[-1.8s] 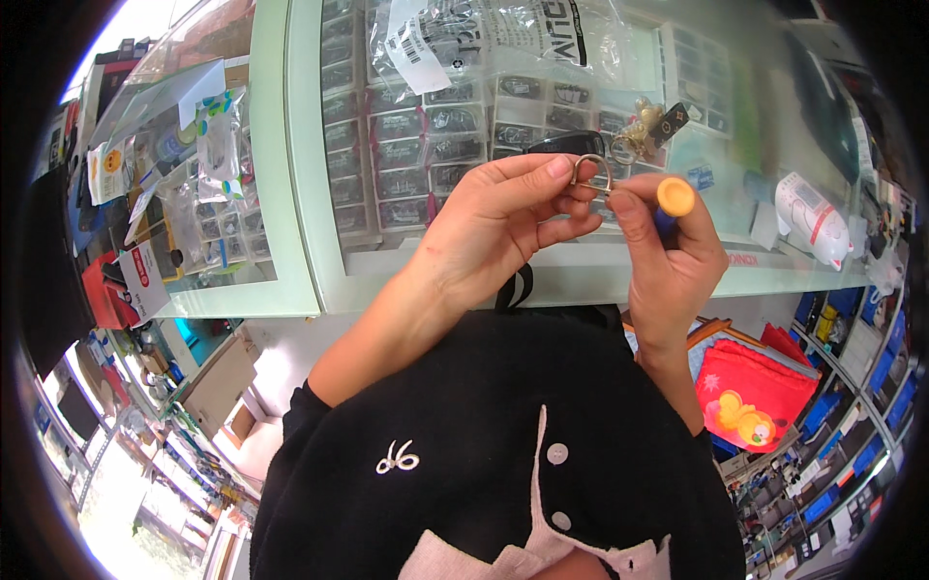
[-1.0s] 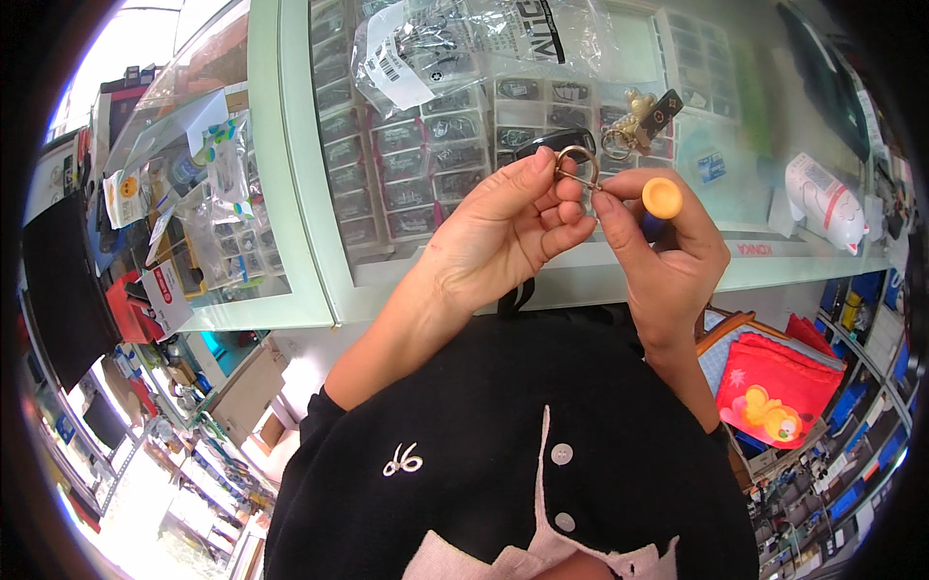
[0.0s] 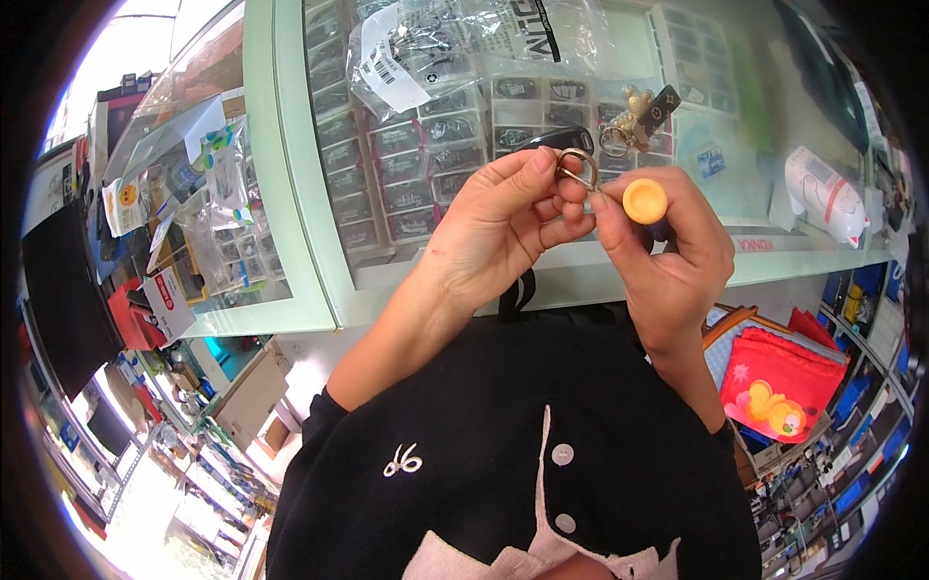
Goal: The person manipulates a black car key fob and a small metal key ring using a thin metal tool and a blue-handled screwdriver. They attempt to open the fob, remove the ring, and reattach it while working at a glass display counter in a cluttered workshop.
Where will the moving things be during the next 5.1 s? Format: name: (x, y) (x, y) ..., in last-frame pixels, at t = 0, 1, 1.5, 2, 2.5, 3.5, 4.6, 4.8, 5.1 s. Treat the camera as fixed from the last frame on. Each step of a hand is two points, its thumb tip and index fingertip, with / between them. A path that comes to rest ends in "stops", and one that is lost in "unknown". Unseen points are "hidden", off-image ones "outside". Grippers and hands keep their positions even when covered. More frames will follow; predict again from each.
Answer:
blue screwdriver with yellow cap: (650, 213) (637, 192) (621, 196) (620, 204) (627, 199) (624, 203) (801, 194) (817, 204) (846, 188)
small metal D-shaped key ring: (578, 170) (581, 170) (576, 172) (581, 186) (586, 186) (590, 194) (766, 156) (798, 175) (813, 166)
keychain with gold bear, strap and tassel: (637, 120) (637, 120) (637, 120) (637, 120) (637, 120) (637, 120) (745, 189) (778, 198) (815, 210)
left hand: (531, 148)/(573, 158) (548, 154)/(566, 163) (549, 163)/(560, 165) (558, 178)/(564, 177) (565, 178)/(569, 177) (577, 195)/(575, 191) (753, 162)/(746, 148) (794, 170)/(783, 163) (810, 169)/(801, 160)
right hand: (607, 203)/(620, 197) (601, 187)/(608, 184) (598, 191)/(590, 194) (597, 202)/(592, 208) (603, 199)/(597, 195) (609, 200)/(598, 203) (767, 172)/(772, 155) (794, 185)/(800, 173) (827, 179)/(828, 170)

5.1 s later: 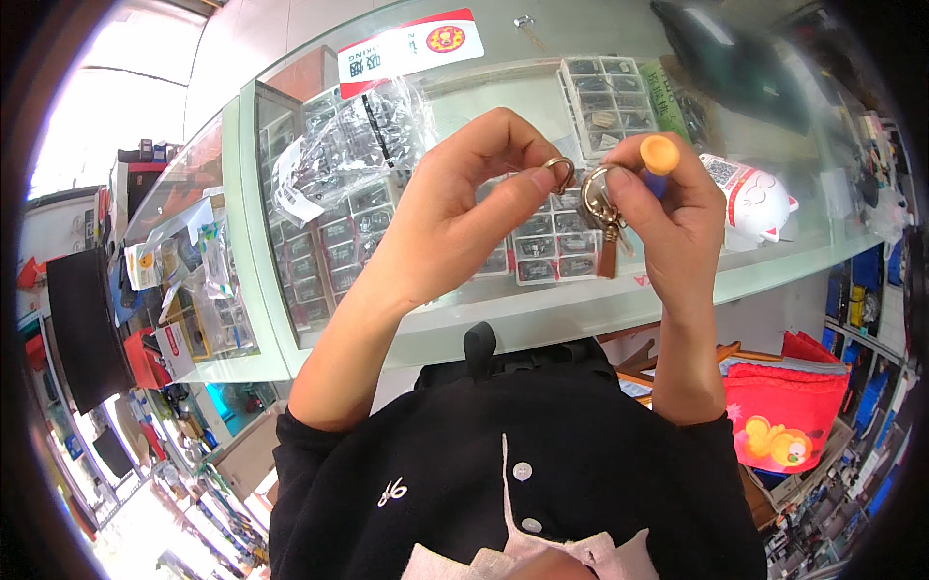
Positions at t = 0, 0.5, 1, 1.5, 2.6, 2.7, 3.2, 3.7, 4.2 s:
blue screwdriver with yellow cap: (655, 171) (649, 155) (629, 146) (611, 159) (621, 174) (617, 172) (613, 170) (592, 179) (575, 159)
small metal D-shaped key ring: (557, 174) (572, 149) (553, 165) hidden (574, 172) (574, 175) (548, 174) (550, 187) (549, 167)
black car key fob: (398, 235) (398, 235) (398, 235) (398, 235) (398, 235) (398, 235) (398, 235) (409, 230) (421, 219)
keychain with gold bear, strap and tassel: (604, 217) (599, 191) (595, 194) (587, 210) (601, 195) (598, 195) (579, 197) (554, 201) (549, 184)
left hand: (543, 180)/(543, 175) (565, 154)/(567, 141) (563, 175)/(563, 151) (555, 198)/(573, 172) (554, 196)/(557, 170) (552, 194)/(558, 169) (540, 160)/(535, 153) (418, 224)/(409, 207) (441, 238)/(416, 204)
right hand: (614, 176)/(619, 164) (607, 152)/(618, 147) (597, 153)/(588, 146) (584, 174)/(575, 174) (573, 203)/(574, 154) (569, 204)/(571, 158) (567, 215)/(565, 158) (572, 218)/(557, 169) (559, 169)/(544, 157)

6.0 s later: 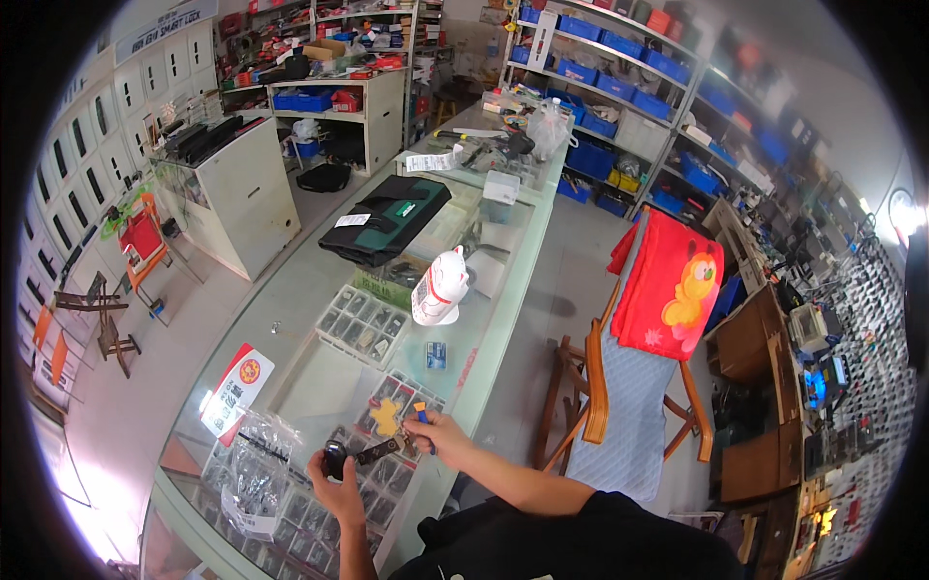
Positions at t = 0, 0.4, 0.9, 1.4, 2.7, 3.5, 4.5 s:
blue screwdriver with yellow cap: (425, 428) (429, 427) (427, 429) (427, 428) (428, 426) (400, 388) (389, 364)
black car key fob: (335, 460) (333, 460) (335, 459) (334, 459) (335, 459) (262, 475) (331, 409)
keychain with gold bear, strap and tassel: (389, 435) (393, 435) (390, 435) (389, 434) (390, 434) (393, 434) (372, 399)
left hand: (347, 462)/(323, 453) (345, 461)/(322, 451) (347, 461)/(324, 452) (347, 461)/(324, 451) (348, 461)/(323, 452) (293, 466)/(262, 458) (363, 410)/(331, 396)
right hand: (406, 425)/(406, 424) (413, 418)/(411, 417) (413, 419)/(411, 418) (413, 419)/(411, 418) (415, 419)/(411, 418) (388, 402)/(389, 401) (372, 381)/(370, 377)

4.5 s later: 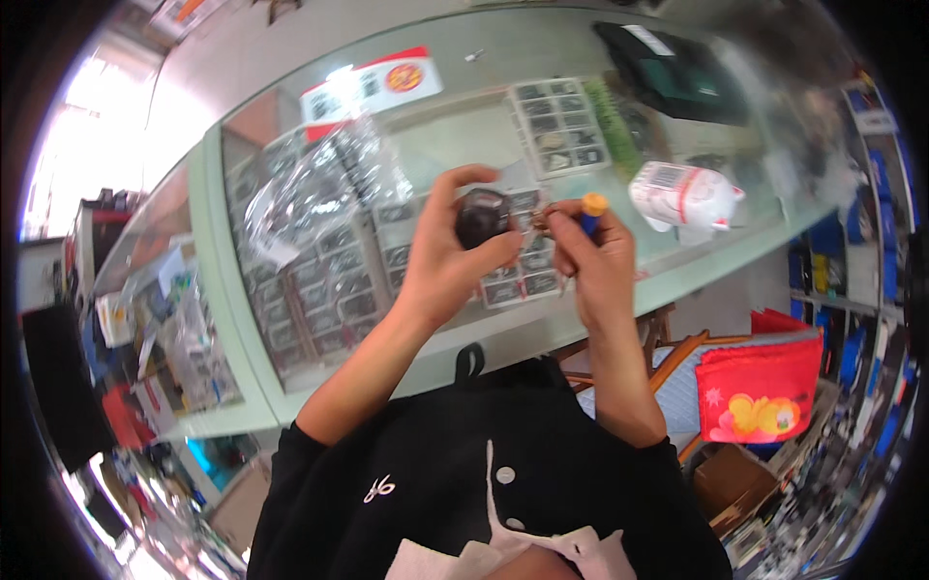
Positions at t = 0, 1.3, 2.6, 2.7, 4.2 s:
blue screwdriver with yellow cap: (588, 222) (530, 227) (549, 234) (548, 234) (563, 287)
small metal D-shaped key ring: (541, 220) (499, 235) (495, 234) (495, 233) hidden
black car key fob: (483, 219) (453, 238) (443, 249) (443, 249) (414, 282)
keychain with gold bear, strap and tassel: (531, 236) (491, 262) (489, 259) (489, 258) (452, 278)
left hand: (513, 241)/(488, 189) (497, 248)/(486, 214) (484, 243)/(477, 228) (483, 244)/(477, 229) (436, 270)/(437, 265)
right hand: (553, 220)/(552, 211) (509, 227)/(502, 230) (508, 246)/(507, 227) (507, 248)/(507, 229) (555, 287)/(551, 274)

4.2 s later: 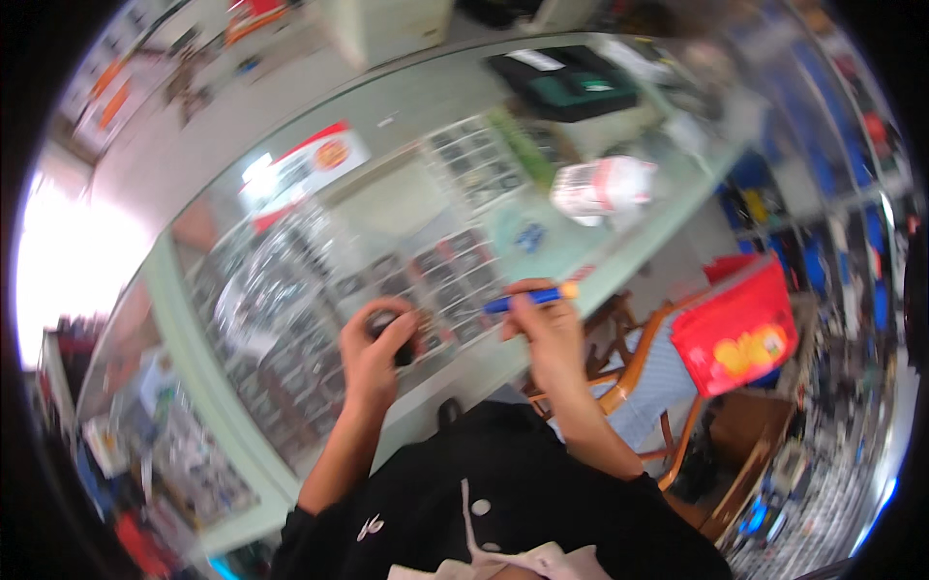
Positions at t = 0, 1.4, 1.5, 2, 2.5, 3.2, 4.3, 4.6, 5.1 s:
blue screwdriver with yellow cap: (523, 300) hidden hidden (484, 282) (483, 281) (487, 289) (478, 280) stops
small metal D-shaped key ring: hidden (400, 274) (402, 276) (401, 286) (400, 284) (419, 289) stops
black car key fob: (392, 336) (370, 303) (370, 305) (368, 314) (369, 310) (377, 311) (383, 308) stops
keychain with gold bear, strap and tassel: (424, 323) (401, 285) (401, 288) (402, 299) (402, 296) (411, 294) stops
left hand: (408, 320)/(407, 316) (385, 279)/(385, 273) (386, 281)/(386, 275) (385, 289)/(388, 282) (387, 287)/(388, 281) (402, 296)/(399, 289) (412, 292)/(409, 289) stops
right hand: (515, 303)/(508, 293) (470, 272)/(457, 252) (469, 278)/(454, 256) (464, 286)/(459, 272) (464, 284)/(459, 271) (468, 293)/(465, 277) (440, 292)/(440, 284) stops

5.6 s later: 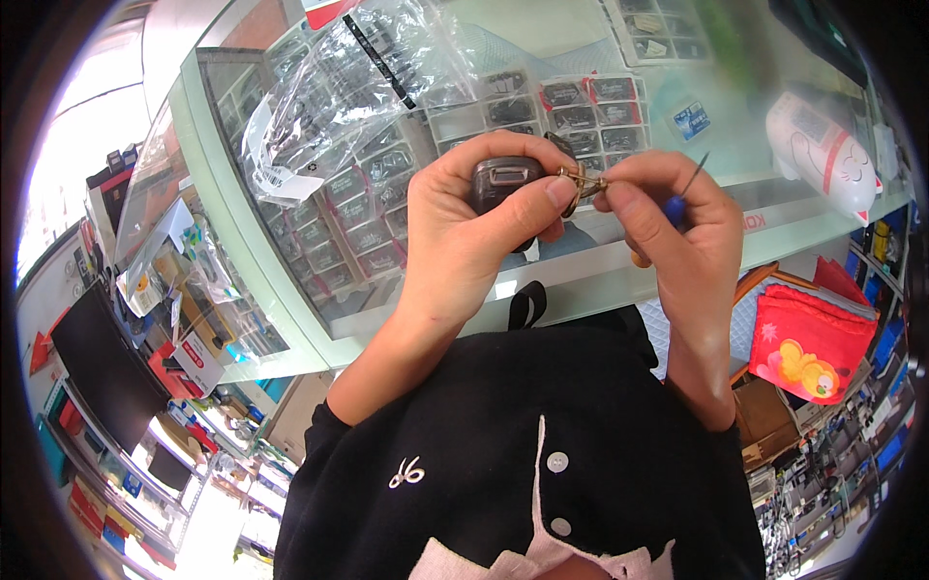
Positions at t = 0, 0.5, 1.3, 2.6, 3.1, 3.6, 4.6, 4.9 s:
blue screwdriver with yellow cap: (674, 209) (669, 201) (668, 206) (655, 227) (655, 227) (662, 226) stops
small metal D-shaped key ring: (585, 183) (591, 174) (590, 157) (592, 182) (582, 167) stops
black car key fob: (508, 190) (520, 179) (538, 174) (535, 207) (546, 194) (544, 192) (554, 181) (559, 182)
keychain with gold bear, strap and tassel: (572, 194) (576, 167) (578, 164) (577, 142) (590, 143) stops
left hand: (568, 185)/(563, 168) (573, 191)/(569, 149) (555, 187)/(563, 116) (584, 243)/(568, 161) (593, 231)/(563, 134) (592, 236)/(563, 138) (579, 222)/(566, 131) (583, 227)/(567, 131)
right hand: (606, 205)/(611, 180) (613, 183)/(616, 171) (614, 182)/(626, 161) (599, 211)/(613, 196) (595, 207)/(611, 193) (598, 202)/(620, 190) (599, 198)/(613, 188) (596, 209)/(618, 191)

